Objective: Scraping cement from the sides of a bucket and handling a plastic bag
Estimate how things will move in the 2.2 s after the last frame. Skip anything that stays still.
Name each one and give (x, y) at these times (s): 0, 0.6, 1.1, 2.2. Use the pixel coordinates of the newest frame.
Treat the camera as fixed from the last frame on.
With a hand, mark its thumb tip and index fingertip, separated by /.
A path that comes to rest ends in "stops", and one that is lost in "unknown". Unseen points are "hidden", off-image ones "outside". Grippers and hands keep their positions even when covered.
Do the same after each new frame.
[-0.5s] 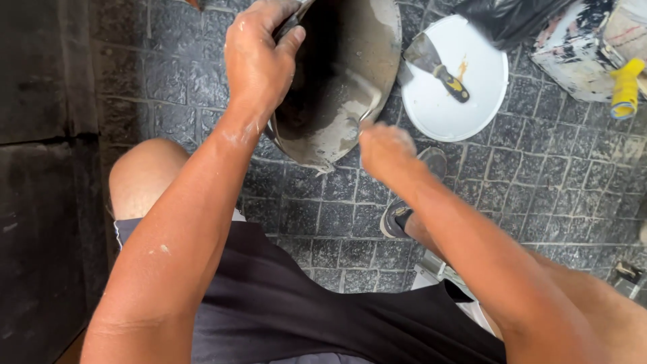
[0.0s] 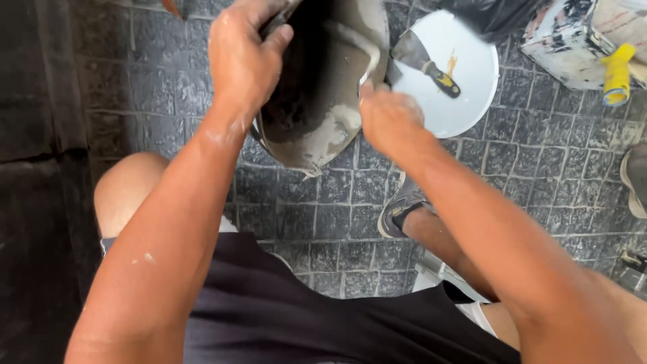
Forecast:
cement-coated bucket: (319, 81) (314, 68) (322, 68) (317, 69)
trowel with wooden handle: (367, 73) (347, 110) (307, 96) (346, 68)
left hand: (289, 30)/(291, 1) (276, 6)/outside (294, 7)/outside (292, 12)/outside
right hand: (383, 116)/(369, 89) (348, 118)/(345, 122) (332, 146)/(314, 110) (331, 111)/(343, 94)

